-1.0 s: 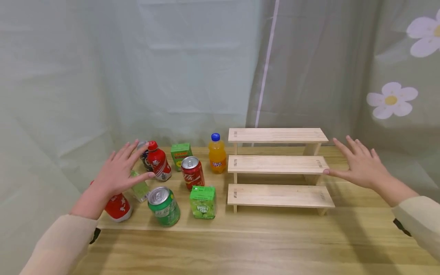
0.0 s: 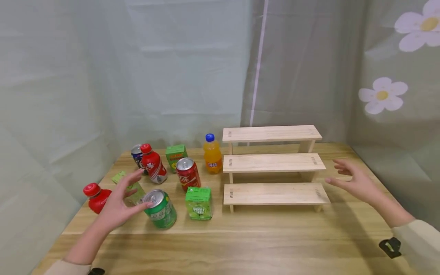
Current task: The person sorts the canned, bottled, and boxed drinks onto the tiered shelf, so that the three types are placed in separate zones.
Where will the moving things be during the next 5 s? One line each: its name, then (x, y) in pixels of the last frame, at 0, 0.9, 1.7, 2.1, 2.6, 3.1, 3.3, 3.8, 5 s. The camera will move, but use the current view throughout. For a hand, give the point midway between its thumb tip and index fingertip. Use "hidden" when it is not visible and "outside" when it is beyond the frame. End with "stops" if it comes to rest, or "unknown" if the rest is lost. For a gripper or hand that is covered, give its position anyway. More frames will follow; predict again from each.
green soda can: (160, 209) (160, 209) (160, 209) (159, 211) (158, 214) (156, 210) (154, 208) (154, 197) (189, 154)
left hand: (140, 186) (143, 197) (149, 203) (149, 203) (148, 206) (145, 203) (143, 201) (143, 190) (181, 145)
right hand: (324, 169) (316, 185) (314, 188) stops

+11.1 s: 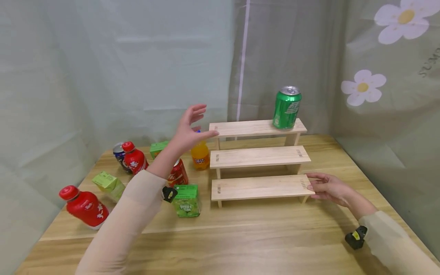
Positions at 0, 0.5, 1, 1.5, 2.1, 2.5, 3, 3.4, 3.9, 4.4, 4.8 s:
red Coca-Cola can: (178, 173) (178, 173) (178, 173) (178, 173) (175, 171) (175, 170) (175, 171) (175, 171) (171, 166) (168, 157) (172, 147)
left hand: (204, 118) (179, 133) (169, 150) (163, 159) (164, 165) (165, 165) (165, 165) (163, 164) (158, 159) (154, 147) (160, 134)

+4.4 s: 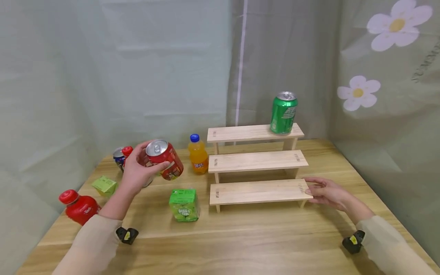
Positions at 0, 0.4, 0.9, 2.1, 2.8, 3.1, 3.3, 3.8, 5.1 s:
red Coca-Cola can: (164, 160) (170, 148) (190, 134) (231, 108) (249, 113) (253, 115) stops
left hand: (153, 151) (159, 138) (180, 122) (226, 95) (245, 101) (249, 102) (249, 101) (249, 101) (176, 102)

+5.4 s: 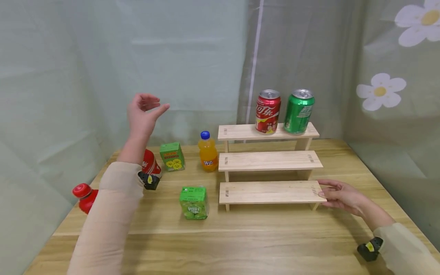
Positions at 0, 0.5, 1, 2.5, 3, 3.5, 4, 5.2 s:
dark blue Pepsi can: (132, 155) (132, 155) (132, 155) hidden hidden (133, 155) (129, 150) (118, 136)
left hand: (156, 101) (126, 115) (119, 130) unknown

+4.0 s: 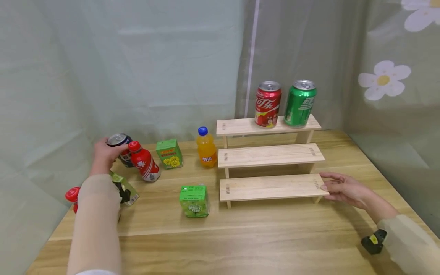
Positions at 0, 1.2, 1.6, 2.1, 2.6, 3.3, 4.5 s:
dark blue Pepsi can: (123, 150) (110, 135) (108, 130) (114, 121) (139, 113) (173, 105) (223, 104)
left hand: (112, 142) (97, 123) (93, 117) (100, 107) (126, 100) (163, 92) (216, 92)

